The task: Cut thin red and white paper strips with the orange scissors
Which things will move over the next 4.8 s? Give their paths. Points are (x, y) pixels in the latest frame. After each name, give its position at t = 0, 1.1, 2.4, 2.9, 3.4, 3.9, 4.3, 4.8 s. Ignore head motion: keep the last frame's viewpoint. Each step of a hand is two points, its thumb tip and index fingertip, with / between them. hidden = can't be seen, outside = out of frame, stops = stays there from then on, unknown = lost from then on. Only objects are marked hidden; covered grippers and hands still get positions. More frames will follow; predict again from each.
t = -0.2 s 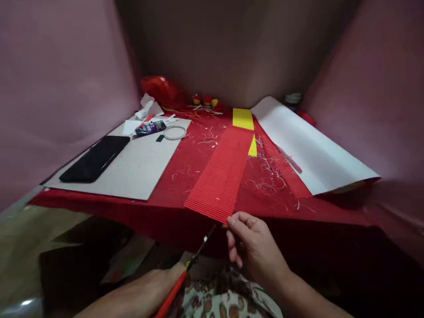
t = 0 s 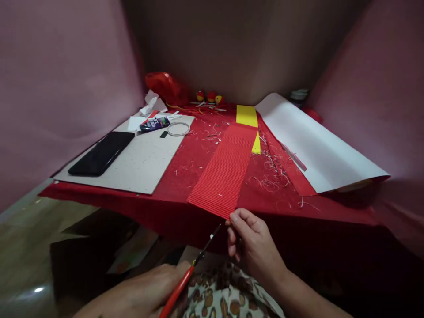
orange-handled scissors: (191, 269) (205, 257) (204, 257) (203, 262) (204, 259) (203, 262) (208, 255) (206, 255)
red corrugated paper sheet: (227, 169) (228, 168) (230, 168) (226, 173) (227, 174) (229, 176) (228, 174) (232, 176)
left hand: (185, 300)/(187, 300) (205, 279)/(211, 273) (212, 273)/(202, 280) (208, 279)/(210, 276) (210, 271)/(211, 273) (207, 277)/(209, 275) (207, 276)/(208, 268) (204, 277)/(205, 272)
right hand: (231, 213)/(228, 226) (229, 214)/(228, 225) (230, 212)/(231, 222) (227, 215)/(229, 226) (227, 217)/(228, 226) (232, 210)/(234, 221) (232, 210)/(230, 216) (237, 204)/(236, 211)

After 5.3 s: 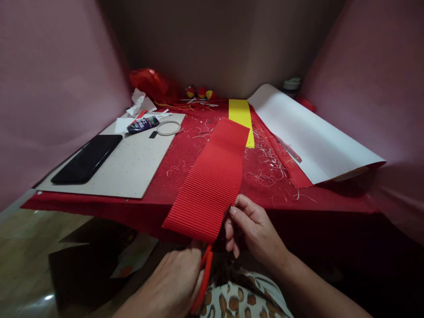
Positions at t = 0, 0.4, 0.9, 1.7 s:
left hand: (204, 266)/(208, 262) (208, 255)/(213, 258) (208, 268)/(214, 259) (227, 275)/(221, 274)

